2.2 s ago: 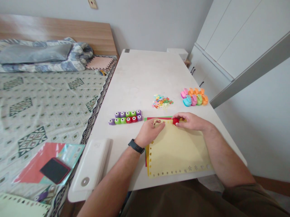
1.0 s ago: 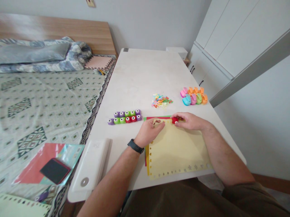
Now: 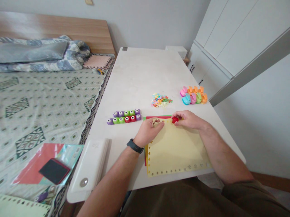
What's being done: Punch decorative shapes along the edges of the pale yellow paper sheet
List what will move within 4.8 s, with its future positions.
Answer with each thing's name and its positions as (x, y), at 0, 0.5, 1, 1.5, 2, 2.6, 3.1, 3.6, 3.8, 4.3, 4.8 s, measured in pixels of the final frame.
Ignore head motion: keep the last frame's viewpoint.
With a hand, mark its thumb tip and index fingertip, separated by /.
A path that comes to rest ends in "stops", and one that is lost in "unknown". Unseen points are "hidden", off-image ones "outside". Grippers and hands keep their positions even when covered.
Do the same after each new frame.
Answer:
small red craft punch: (175, 120) (175, 120) (175, 121) (175, 121) (174, 122) (173, 122) (173, 122) (173, 121) (172, 122) (174, 116) (176, 114)
left hand: (165, 123)/(160, 128) (163, 123)/(161, 125) (171, 124)/(168, 114) (180, 130)/(173, 121) (179, 130)/(172, 122) (178, 130)/(172, 123) (178, 133)/(173, 121) (168, 123)/(167, 123) stops
right hand: (175, 125)/(173, 121) (175, 125)/(172, 121) (175, 125)/(172, 121) (176, 125)/(173, 123) (176, 126)/(173, 124) (175, 127)/(172, 124) (174, 127)/(170, 123) (174, 125)/(169, 120) (174, 126)/(168, 120) (174, 120)/(171, 115) (176, 115)/(173, 113)

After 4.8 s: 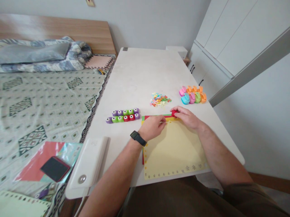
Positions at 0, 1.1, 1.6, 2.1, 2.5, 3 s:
small red craft punch: (174, 113) (179, 118) (178, 118) (179, 118) (181, 115) (180, 118)
right hand: (174, 114)/(171, 113) (173, 121)/(173, 122) (172, 122)/(172, 123) (172, 121)/(172, 122) (173, 117)/(173, 119) (174, 122)/(173, 122)

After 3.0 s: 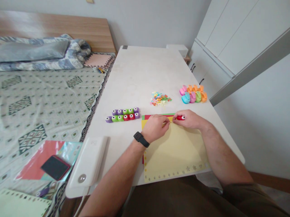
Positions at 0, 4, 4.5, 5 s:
small red craft punch: (181, 118) hidden hidden (174, 113)
pale yellow paper sheet: (174, 150) (188, 141) (190, 142) (186, 141)
left hand: (169, 123)/(169, 124) (166, 118)/(165, 119) stops

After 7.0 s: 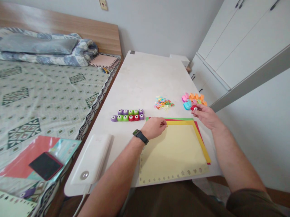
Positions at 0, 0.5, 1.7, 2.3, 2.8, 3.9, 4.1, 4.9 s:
right hand: (193, 112)/(192, 106) (191, 114)/(193, 112) (187, 112)/(192, 114) (189, 114)/(192, 113) (191, 114)/(191, 111) (188, 112)/(191, 109) (188, 112)/(192, 108) (188, 105)/(202, 97)

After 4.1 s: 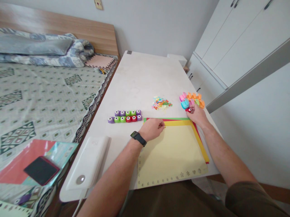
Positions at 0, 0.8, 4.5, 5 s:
right hand: (186, 112)/(190, 108) (186, 104)/(200, 97) unknown

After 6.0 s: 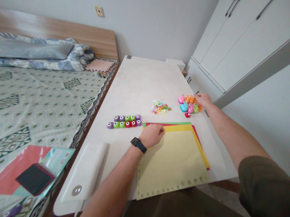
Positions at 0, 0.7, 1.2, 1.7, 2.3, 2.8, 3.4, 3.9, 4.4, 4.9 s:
right hand: (194, 96)/(195, 99) (196, 98)/(197, 100) (197, 98)/(197, 102) (195, 97)/(195, 98) (191, 108)/(190, 103) (188, 108)/(188, 102) (191, 108)/(192, 102) (195, 110)/(198, 104) (195, 108)/(198, 102) (198, 108)/(201, 103)

